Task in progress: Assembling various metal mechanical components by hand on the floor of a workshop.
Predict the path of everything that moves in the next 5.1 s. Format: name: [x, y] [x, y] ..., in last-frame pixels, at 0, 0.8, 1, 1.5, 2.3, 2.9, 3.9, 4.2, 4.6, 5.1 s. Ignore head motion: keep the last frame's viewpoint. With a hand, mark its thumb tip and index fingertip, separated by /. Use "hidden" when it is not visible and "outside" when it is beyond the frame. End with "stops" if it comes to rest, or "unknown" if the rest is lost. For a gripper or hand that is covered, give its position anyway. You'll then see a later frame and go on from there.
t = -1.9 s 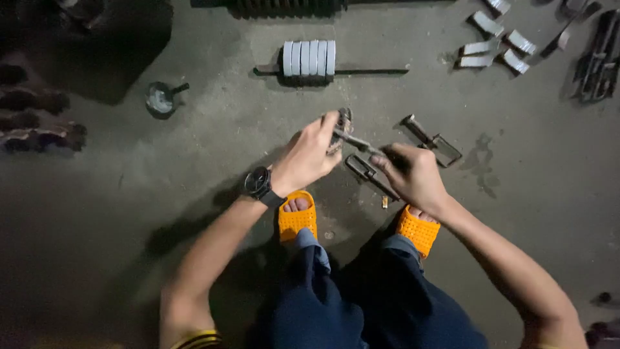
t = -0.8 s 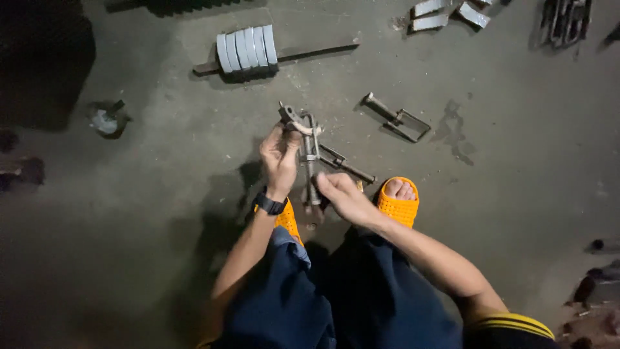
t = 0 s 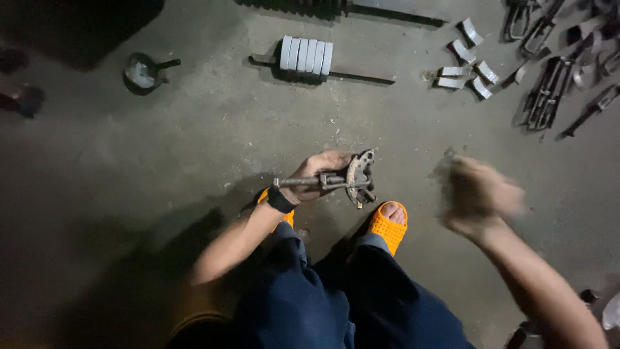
curved brake shoe with screw clamp attached: [349, 180] [353, 182] [350, 176] [348, 165] [348, 161] [358, 152] [291, 176] [290, 175] [305, 165] [358, 177]
wide-frame metal screw clamp: [465, 184] [412, 182] [491, 197] [516, 224] [428, 184] [385, 188] [416, 138] stops
narrow metal screw clamp: [373, 173] [373, 173] [373, 173] [373, 173] [373, 173] [373, 173] [373, 173] [334, 163] [340, 160] [403, 185]
left hand: [348, 158]/[363, 164] [354, 162]/[370, 166] [352, 155]/[364, 159] [354, 146]/[354, 153] [350, 154]/[349, 149] [347, 158]/[359, 111] [311, 181]/[298, 173] [308, 185]/[295, 175] [320, 175]/[308, 161] [345, 183]/[352, 173]
right hand: [443, 184]/[444, 174] [421, 177]/[419, 170] [462, 174]/[470, 201] [430, 190]/[437, 180] [410, 182]/[405, 179] [363, 189]/[366, 199] [350, 187]/[359, 162] [354, 185]/[360, 174] [338, 172]/[349, 149] [383, 238]/[376, 228]

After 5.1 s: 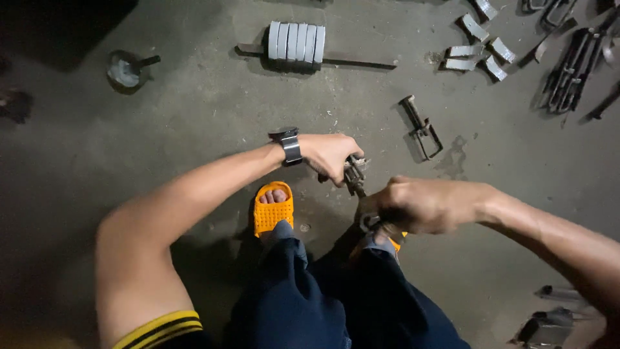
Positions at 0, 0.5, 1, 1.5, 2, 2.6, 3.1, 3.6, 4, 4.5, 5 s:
curved brake shoe with screw clamp attached: [354, 174] [360, 121] [344, 76] [328, 82] [338, 95] [171, 44] outside outside hidden hidden hidden
narrow metal screw clamp: [380, 215] [386, 183] [356, 126] [370, 120] [356, 167] [338, 144] [343, 149] [340, 158] stops
dark metal screw clamp: hidden hidden hidden hidden hidden hidden hidden hidden [605, 10] outside [376, 123]
left hand: [339, 181]/[347, 170] [358, 117]/[364, 108] [356, 84]/[344, 78] [311, 93]/[317, 39] [316, 125]/[314, 120] [181, 72]/[191, 70] outside outside [154, 116]/[157, 98] [324, 156]/[325, 146] [378, 167]/[365, 177]
right hand: [373, 250]/[366, 239] [384, 201]/[369, 181] [350, 101]/[357, 102] [358, 121]/[365, 103] [360, 131]/[349, 151] [324, 146]/[327, 135] [352, 153]/[359, 135] [378, 161]/[379, 152] outside/[601, 1] outside [366, 124]/[376, 102]

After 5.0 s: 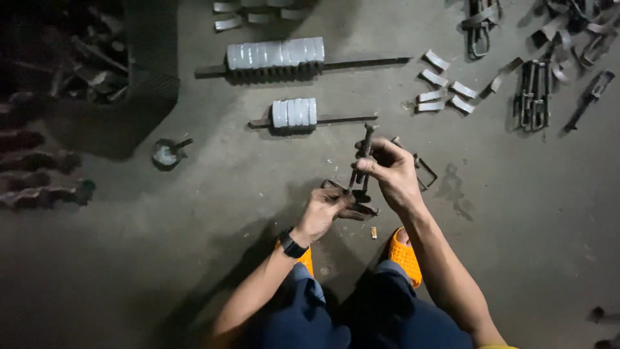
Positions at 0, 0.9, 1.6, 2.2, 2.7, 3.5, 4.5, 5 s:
dark metal screw clamp: [363, 163] outside hidden hidden hidden hidden hidden hidden
long-bolt metal screw clamp: hidden hidden [363, 159] [231, 211] [236, 202] [339, 125] [316, 176] [320, 182]
curved silver brake shoe: [312, 111] [312, 111] [312, 111] [312, 111] [328, 126] [319, 152] [305, 171] [307, 175]
left hand: [369, 196]/[360, 206] [293, 230]/[298, 227] [358, 180]/[360, 195] [233, 227]/[235, 232] [241, 205]/[232, 197] [327, 157]/[311, 130] [297, 168]/[307, 159] [295, 176]/[308, 169]
right hand: [355, 164]/[361, 147] outside [363, 151]/[373, 162] [312, 138]/[317, 131] [333, 145]/[333, 147] [350, 167]/[346, 153] [385, 141]/[400, 109] [449, 108]/[461, 81]

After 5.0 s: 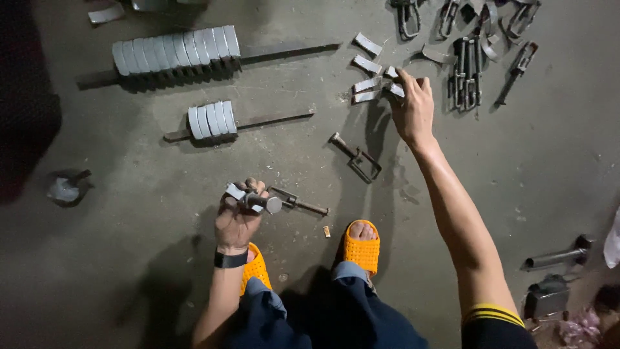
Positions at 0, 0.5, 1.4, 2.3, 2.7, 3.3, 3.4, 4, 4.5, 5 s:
long-bolt metal screw clamp: [260, 202] [254, 184] [277, 240] [274, 227] [215, 210] [218, 202] [226, 206] [213, 191] [195, 199] [208, 214]
curved silver brake shoe: [243, 197] [233, 194] [214, 247] [252, 219] [233, 212] [218, 212] [223, 214] [199, 213] [202, 218] [210, 229]
small curved brake lining: [393, 75] [391, 108] [251, 218] [240, 213] [236, 212] [226, 215] [232, 217] hidden hidden hidden
curved metal band: hidden hidden hidden hidden hidden [489, 41] [493, 31] [313, 172] [186, 241] [212, 235]
left hand: [230, 199]/[244, 189] [223, 198]/[226, 185] [225, 258]/[225, 252] [250, 215]/[262, 217] [210, 214]/[226, 189] [207, 207]/[212, 198] [210, 209]/[218, 200] [193, 209]/[201, 217] [178, 217]/[188, 210] [200, 224]/[207, 231]
right hand: [389, 95]/[397, 68] [385, 111]/[385, 116] [258, 245]/[274, 236] [244, 260]/[246, 228] [311, 212]/[310, 169] [492, 32]/[498, 35] [498, 29]/[504, 33] [306, 179]/[318, 171] [188, 250]/[192, 233] [194, 259]/[208, 236]

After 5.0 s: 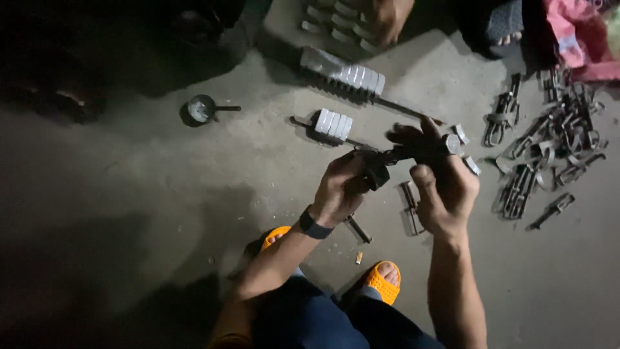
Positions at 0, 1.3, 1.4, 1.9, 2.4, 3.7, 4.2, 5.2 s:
long-bolt metal screw clamp: [405, 152] [395, 171] [395, 173] [399, 172] [405, 171] [408, 180] [397, 181] [401, 182]
curved silver brake shoe: [374, 170] [366, 165] [366, 162] [360, 161] [365, 162] [373, 171] [365, 166] [367, 167]
curved metal band: [378, 173] [369, 166] [369, 164] [364, 162] [370, 163] [375, 172] stops
left hand: [373, 162]/[377, 168] [364, 156]/[374, 155] [365, 151]/[371, 147] [366, 169]/[367, 158] [370, 171]/[371, 163] [373, 169]/[376, 166] [368, 172]/[371, 166] [368, 173]/[374, 168]
right hand: [391, 170]/[403, 163] [385, 182]/[390, 157] [379, 181]/[390, 170] [371, 176]/[382, 169] [369, 176]/[382, 176] [415, 191]/[420, 173] [377, 192]/[393, 180] [377, 189]/[391, 196]

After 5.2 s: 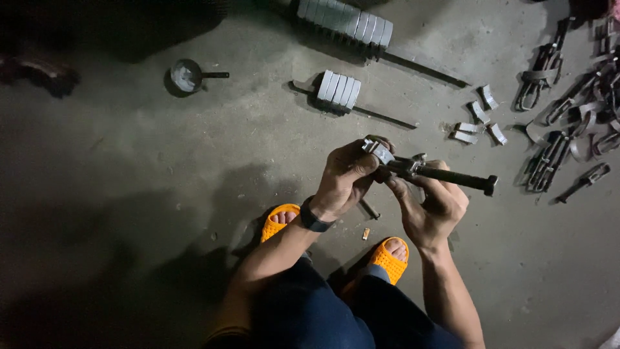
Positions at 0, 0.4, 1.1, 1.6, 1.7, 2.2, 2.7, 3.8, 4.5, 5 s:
long-bolt metal screw clamp: [418, 169] [420, 169] [420, 171] [401, 165] [396, 167] [407, 179] [405, 175] [382, 185] [382, 192] [386, 176]
curved silver brake shoe: [378, 151] [378, 152] [380, 153] [366, 151] [359, 152] [378, 164] [375, 158] [363, 166] [364, 170] [368, 157]
curved metal band: [383, 154] [383, 154] [386, 155] [370, 153] [364, 154] [383, 166] [381, 160] [368, 166] [368, 171] [372, 156]
left hand: [379, 158]/[386, 152] [382, 159]/[387, 148] [385, 160]/[389, 155] [366, 156]/[373, 151] [361, 158]/[370, 148] [385, 171]/[388, 160] [385, 170]/[387, 158] [369, 177]/[365, 171] [373, 177]/[366, 169] [361, 176]/[369, 155]
right hand: [389, 177]/[406, 185] [391, 174]/[406, 183] [391, 173]/[406, 180] [425, 182]/[440, 160] [474, 201]/[499, 162] [427, 188]/[433, 206] [423, 192]/[427, 193] [389, 202]/[393, 199] [390, 194]/[396, 211] [399, 188]/[404, 188]

